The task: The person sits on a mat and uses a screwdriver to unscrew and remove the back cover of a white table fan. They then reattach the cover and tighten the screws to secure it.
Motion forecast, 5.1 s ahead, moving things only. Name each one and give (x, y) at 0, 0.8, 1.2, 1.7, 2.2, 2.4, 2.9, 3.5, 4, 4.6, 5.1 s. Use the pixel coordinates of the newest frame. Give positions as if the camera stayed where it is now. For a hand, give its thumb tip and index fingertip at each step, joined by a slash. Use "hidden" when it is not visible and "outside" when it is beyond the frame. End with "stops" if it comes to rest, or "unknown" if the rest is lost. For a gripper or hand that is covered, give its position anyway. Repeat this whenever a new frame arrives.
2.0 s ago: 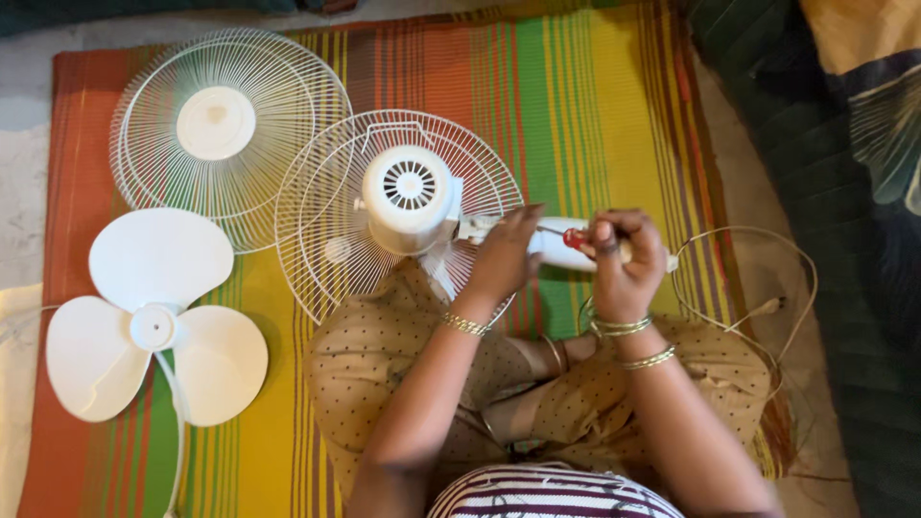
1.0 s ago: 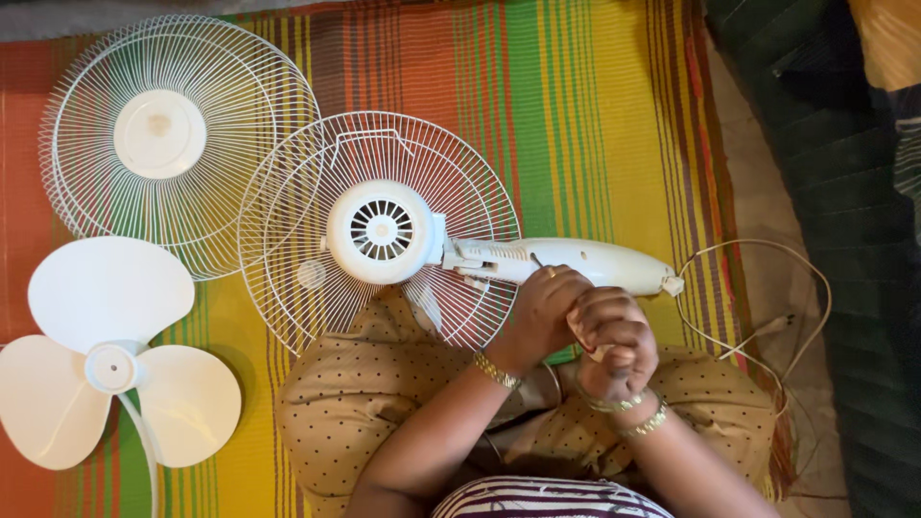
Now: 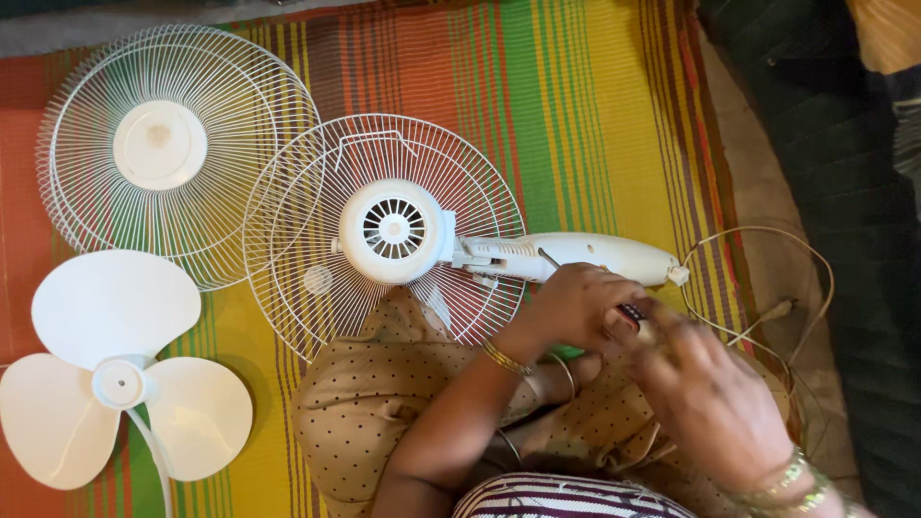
screwdriver with stars-and-stripes handle: (604, 299) (603, 297) (605, 297) (600, 296) (605, 308) (598, 309) (596, 305) (597, 283) (602, 278) (583, 286) (591, 288)
left hand: (628, 349)/(636, 303) (653, 333)/(662, 286) (657, 342)/(665, 277) (627, 345)/(635, 305) (657, 322)/(640, 307) (641, 343)/(636, 313) (626, 356)/(635, 308) (593, 284)/(606, 264) (591, 285)/(612, 258) (574, 280)/(592, 255) (580, 295)/(597, 265)
right hand: (641, 374)/(626, 323) (632, 323)/(663, 310) (633, 339)/(660, 324) (619, 337)/(658, 336) (626, 358)/(642, 333) (616, 355)/(646, 336) (613, 354)/(637, 319) (616, 348)/(607, 281) (644, 327)/(612, 295) (613, 345)/(601, 317) (612, 336)/(598, 303)

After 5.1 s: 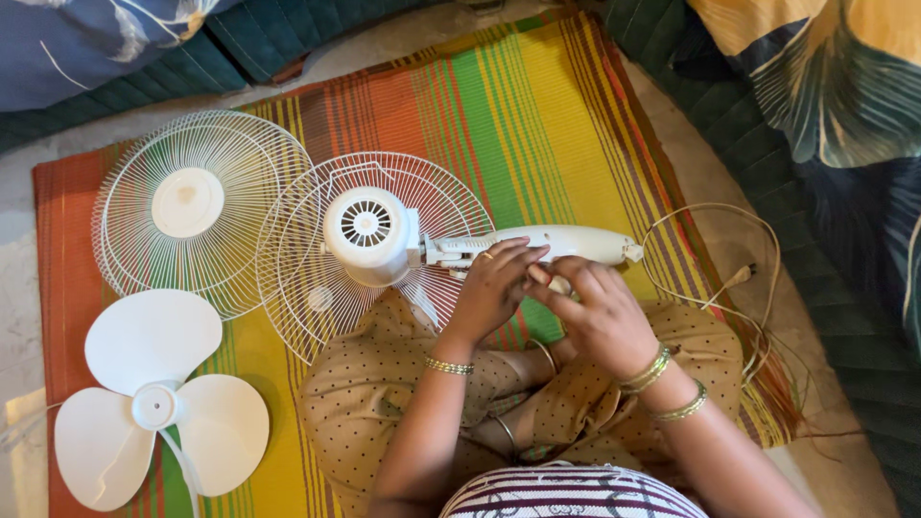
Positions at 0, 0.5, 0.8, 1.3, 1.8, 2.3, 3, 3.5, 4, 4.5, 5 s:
screwdriver with stars-and-stripes handle: (534, 272) (535, 276) (540, 272) (541, 271) (538, 275) (536, 280) (544, 281) (528, 293) (537, 293) (568, 328) (547, 342)
left hand: (533, 284)/(539, 253) (535, 282)/(544, 259) (543, 276)/(541, 256) (538, 278)/(536, 258) (535, 278)/(537, 258) (522, 279)/(528, 258) (546, 299)/(546, 265) (508, 291)/(538, 288) (542, 321)/(568, 289) (563, 356)/(587, 340) (521, 323)/(547, 313)
right hand: (555, 309)/(534, 280) (563, 310)/(557, 275) (545, 306)/(568, 264) (547, 308)/(567, 262) (544, 310)/(563, 271) (545, 321)/(545, 284) (558, 322)/(556, 290) (543, 356)/(536, 336) (557, 337)/(547, 315) (588, 368)/(583, 358) (562, 389)/(547, 376)

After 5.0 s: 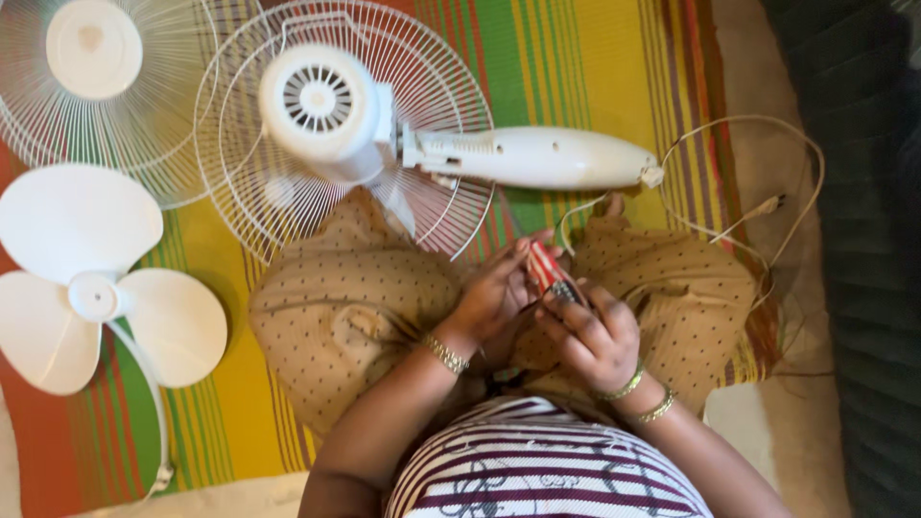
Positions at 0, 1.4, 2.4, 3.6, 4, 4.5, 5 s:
screwdriver with stars-and-stripes handle: (544, 268) (528, 238) (510, 212) (509, 191) (515, 204) (514, 208) (510, 201)
white fan body with rear grille: (368, 138) (368, 138) (370, 130) (359, 100) stops
left hand: (516, 242)/(547, 233) (502, 215)/(530, 207) (443, 143)/(430, 157) (502, 199)/(504, 152) (503, 200)/(521, 172) (509, 214)/(518, 190) (494, 207)/(498, 188)
right hand: (555, 321)/(540, 307) (534, 302)/(521, 288) (538, 246)/(533, 210) (528, 239)/(527, 217) (507, 242)/(538, 205) (525, 263)/(523, 214) (535, 264)/(498, 231)

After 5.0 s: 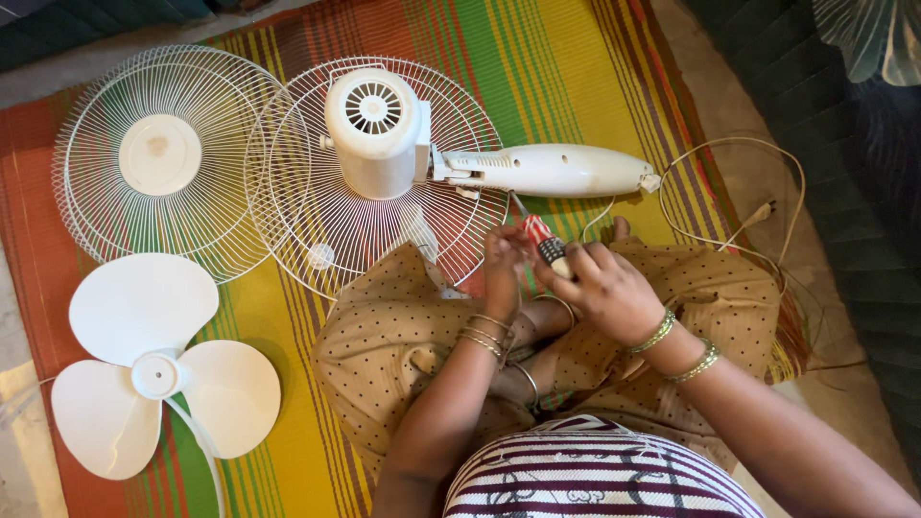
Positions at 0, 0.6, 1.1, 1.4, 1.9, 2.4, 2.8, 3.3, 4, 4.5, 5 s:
left hand: (523, 242)/(523, 225) (526, 231)/(546, 229) (519, 231)/(538, 236) (521, 234)/(549, 234) (522, 231)/(549, 215) (520, 221)/(546, 224) (522, 220)/(549, 220) (528, 220)/(550, 235) (525, 223)/(554, 243) (519, 222)/(551, 246) (528, 230)/(554, 246)
right hand: (572, 287)/(535, 260) (557, 280)/(567, 234) (544, 294)/(550, 235) (569, 284)/(544, 254) (547, 281)/(555, 232) (552, 293)/(535, 263) (568, 276)/(553, 237) (548, 289)/(568, 244) (548, 286)/(560, 245) (556, 297)/(537, 284) (557, 295)/(544, 294)

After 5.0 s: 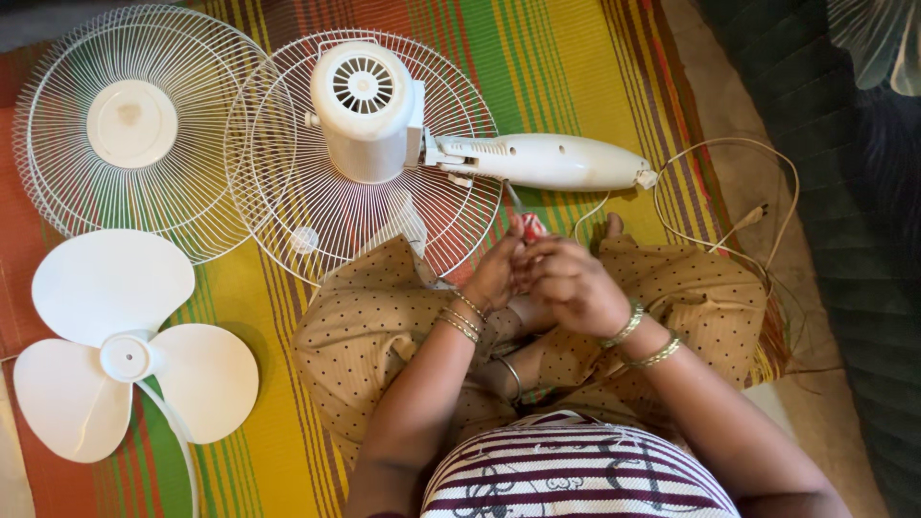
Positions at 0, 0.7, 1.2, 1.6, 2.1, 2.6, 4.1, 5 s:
screwdriver with stars-and-stripes handle: (530, 229) (528, 228) (526, 219) (516, 226) (509, 225) (525, 229) stops
left hand: (518, 220)/(544, 237) (511, 222)/(525, 239) (511, 230)/(534, 217) (500, 218)/(517, 211) (490, 216)/(514, 218) (504, 216)/(542, 217) (504, 221)/(538, 215) (505, 226)/(534, 211)
right hand: (544, 288)/(531, 287) (548, 293)/(543, 293) (522, 260)/(532, 245) (515, 272)/(510, 249) (500, 287)/(512, 276) (510, 303)/(533, 291) (511, 291)/(521, 275) (510, 295)/(523, 272)

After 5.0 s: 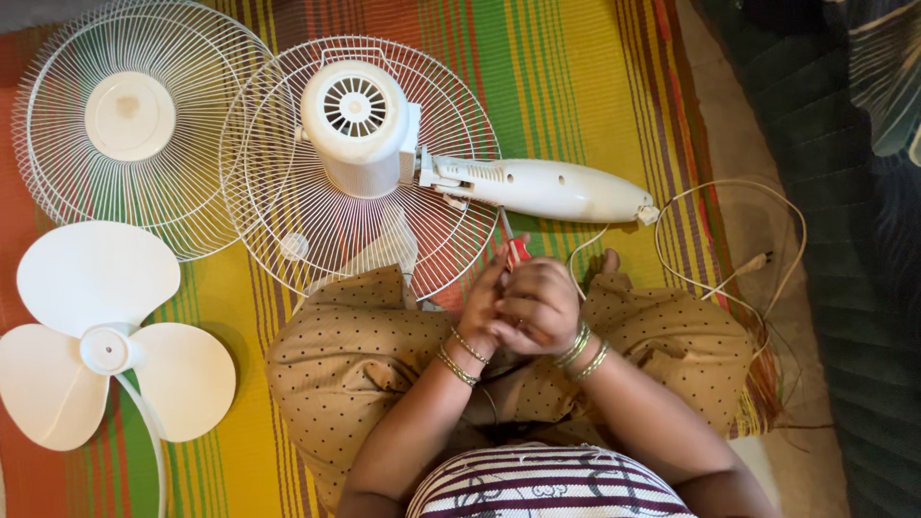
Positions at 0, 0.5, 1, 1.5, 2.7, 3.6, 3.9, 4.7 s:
screwdriver with stars-and-stripes handle: (518, 256) (511, 254) (530, 281) (571, 273) (572, 274) (652, 230) (674, 239) (759, 251)
white fan body with rear grille: (396, 158) (396, 158) (396, 158) (396, 158) (395, 194) (397, 189) stops
left hand: (499, 250)/(530, 238) (493, 248)/(529, 240) (512, 274)/(546, 256) (533, 273)/(544, 269) (477, 220)/(486, 189) (480, 216)/(488, 189) (477, 208)/(484, 185) (469, 222)/(477, 192)
right hand: (494, 327)/(510, 304) (519, 317)/(511, 305) (542, 368)/(536, 351) (648, 323)/(610, 326) (667, 303)/(623, 307) (797, 269)/(725, 269) (825, 254)/(752, 271) (910, 248)/(851, 265)

